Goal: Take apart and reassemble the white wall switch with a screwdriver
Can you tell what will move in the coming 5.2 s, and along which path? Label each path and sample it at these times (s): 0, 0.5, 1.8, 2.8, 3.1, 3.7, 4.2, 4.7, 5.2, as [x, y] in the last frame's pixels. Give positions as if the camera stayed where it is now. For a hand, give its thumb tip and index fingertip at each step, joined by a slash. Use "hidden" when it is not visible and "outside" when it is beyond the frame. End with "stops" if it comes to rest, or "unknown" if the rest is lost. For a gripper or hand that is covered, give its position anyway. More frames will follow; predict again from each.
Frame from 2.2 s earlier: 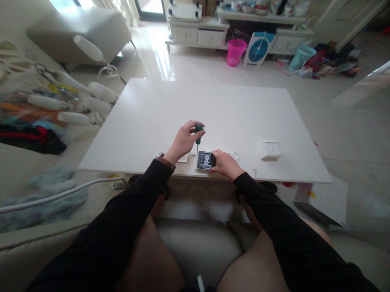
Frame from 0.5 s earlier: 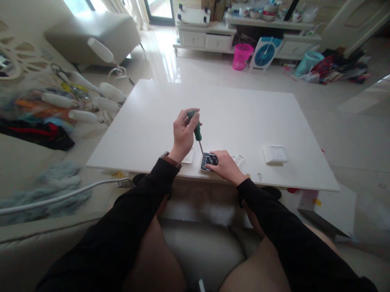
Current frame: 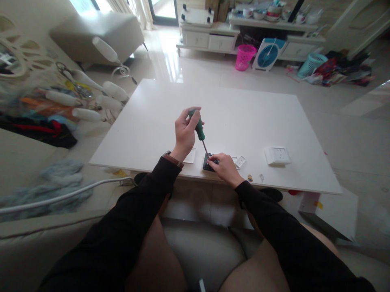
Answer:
left hand: [198, 109]/[201, 109] [198, 108]/[201, 108] [210, 121]/[198, 108] [205, 119]/[207, 117] [209, 119]/[209, 121] [206, 114]/[207, 121] [205, 112]/[206, 121] stops
right hand: [208, 161]/[207, 163] [209, 160]/[207, 163] [209, 161]/[209, 159] [213, 171]/[211, 155] [208, 171]/[209, 154] [206, 162]/[205, 161] stops

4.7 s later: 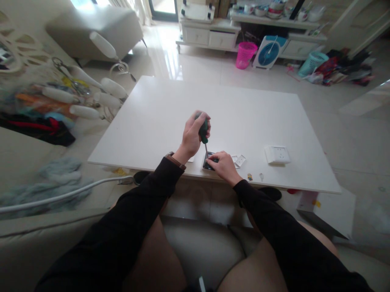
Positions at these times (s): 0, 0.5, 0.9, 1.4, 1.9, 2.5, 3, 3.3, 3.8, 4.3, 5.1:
green-handled screwdriver: [204, 135] [204, 135] [202, 135] [202, 135] [200, 137] [203, 138] [206, 140] [206, 140] [207, 141] stops
left hand: [206, 109]/[207, 120] [205, 107]/[207, 121] [204, 106]/[207, 120] [203, 107]/[206, 123] [203, 113]/[205, 131] [207, 116]/[209, 133] [210, 119]/[211, 135] [210, 120]/[211, 136] [214, 123]/[214, 138] [221, 127]/[215, 146] [216, 128]/[212, 145]
right hand: [207, 160]/[206, 162] [207, 159]/[208, 161] [207, 170]/[211, 151] [207, 169]/[209, 155] stops

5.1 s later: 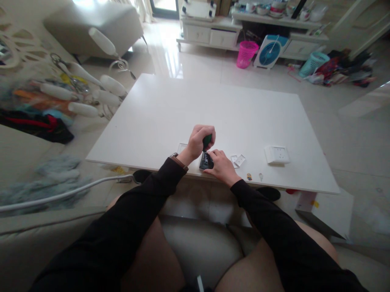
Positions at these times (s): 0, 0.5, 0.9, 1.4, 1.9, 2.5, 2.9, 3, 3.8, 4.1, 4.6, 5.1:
left hand: [215, 127]/[212, 144] [216, 128]/[212, 144] [215, 128]/[212, 145] [217, 132]/[214, 145] [219, 131]/[209, 138] [222, 121]/[215, 138] [220, 129]/[215, 137] [218, 131]/[215, 137] [218, 122]/[217, 134] [227, 132]/[215, 142] [224, 128]/[214, 140] [219, 120]/[216, 133]

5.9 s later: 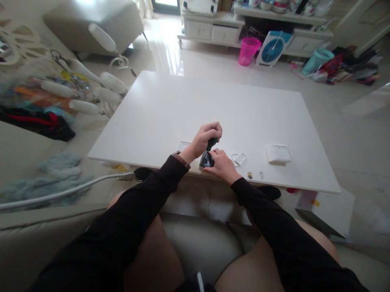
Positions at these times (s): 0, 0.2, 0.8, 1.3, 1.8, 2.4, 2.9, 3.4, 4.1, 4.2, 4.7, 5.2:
left hand: [222, 133]/[218, 137] [219, 133]/[222, 136] [217, 128]/[214, 130] [221, 126]/[216, 129] [220, 128]/[215, 130] [221, 124]/[218, 130] [218, 132]/[213, 129] [221, 122]/[216, 125] [217, 130]/[213, 133] [218, 128]/[216, 131] [217, 117]/[218, 129] [222, 127]/[214, 135]

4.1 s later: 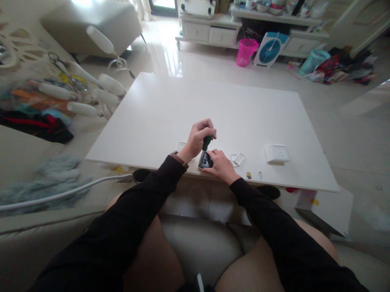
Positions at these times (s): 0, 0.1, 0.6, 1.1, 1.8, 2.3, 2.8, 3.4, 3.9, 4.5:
left hand: [215, 131]/[211, 134] [216, 129]/[214, 132] [214, 117]/[216, 129] [219, 128]/[212, 136] [211, 112]/[215, 133] [221, 123]/[210, 136] [209, 114]/[211, 134] [214, 111]/[216, 140] [218, 126]/[213, 139] [204, 120]/[203, 138]

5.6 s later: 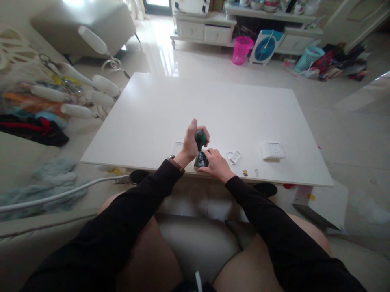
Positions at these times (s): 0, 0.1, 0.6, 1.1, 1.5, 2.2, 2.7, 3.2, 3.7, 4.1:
green-handled screwdriver: [200, 141] [199, 142] [201, 144] [200, 144] [199, 141] [201, 143] [209, 149] [202, 143] [205, 147] [192, 135]
left hand: [198, 114]/[206, 140] [200, 119]/[204, 141] [210, 123]/[205, 145] [199, 119]/[205, 146] [204, 115]/[200, 142] [214, 124]/[204, 145] [225, 130]/[213, 154] [206, 118]/[206, 146] [218, 129]/[208, 152] [198, 106]/[196, 134]

